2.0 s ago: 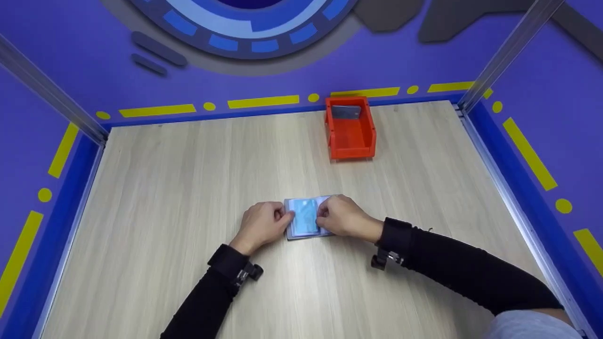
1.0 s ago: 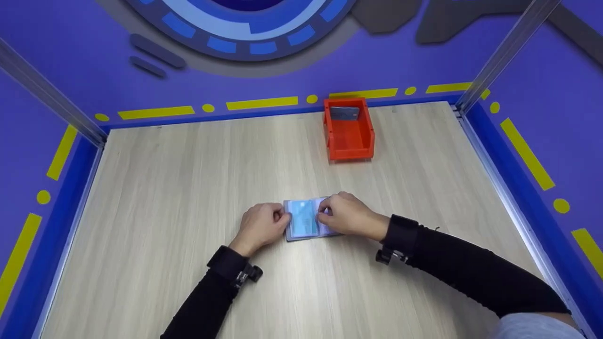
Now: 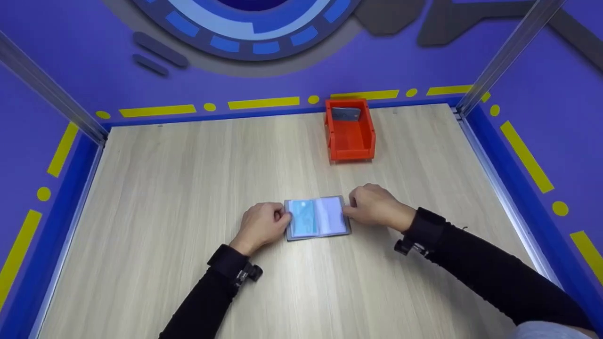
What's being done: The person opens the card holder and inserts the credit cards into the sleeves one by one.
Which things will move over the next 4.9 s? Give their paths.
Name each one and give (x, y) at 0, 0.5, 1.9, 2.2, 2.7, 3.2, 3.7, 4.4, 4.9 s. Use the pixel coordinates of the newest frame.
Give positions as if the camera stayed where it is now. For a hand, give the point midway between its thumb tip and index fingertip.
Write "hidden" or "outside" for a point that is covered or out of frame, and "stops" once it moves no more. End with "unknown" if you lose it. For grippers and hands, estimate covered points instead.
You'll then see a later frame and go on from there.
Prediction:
right hand: (354, 216) (362, 212) (360, 202) (349, 201) (322, 205) (302, 214) (300, 222) (305, 220) (307, 221)

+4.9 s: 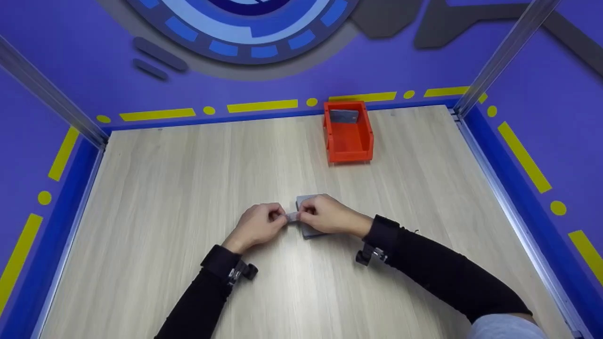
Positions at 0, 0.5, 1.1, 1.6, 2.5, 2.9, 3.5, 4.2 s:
grey card holder with clear sleeves: (312, 218) (314, 216) (314, 215) (312, 215) (324, 211) (333, 194) (312, 194) (309, 206)
right hand: (306, 223) (324, 210) (325, 212) (323, 211) (332, 203) (339, 187) (322, 199) (305, 220)

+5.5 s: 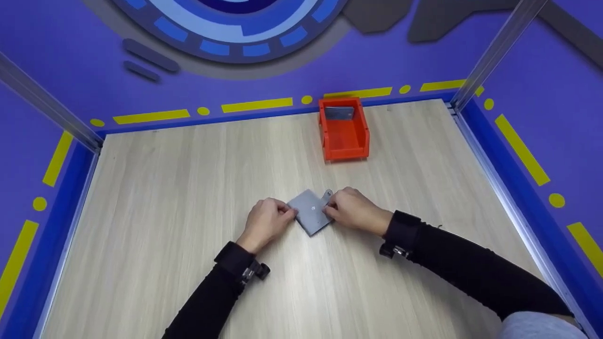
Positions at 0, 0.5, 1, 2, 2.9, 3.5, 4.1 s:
left hand: (299, 216) (296, 211) (297, 226) stops
right hand: (332, 217) (326, 226) (333, 223) (332, 212) (315, 218) stops

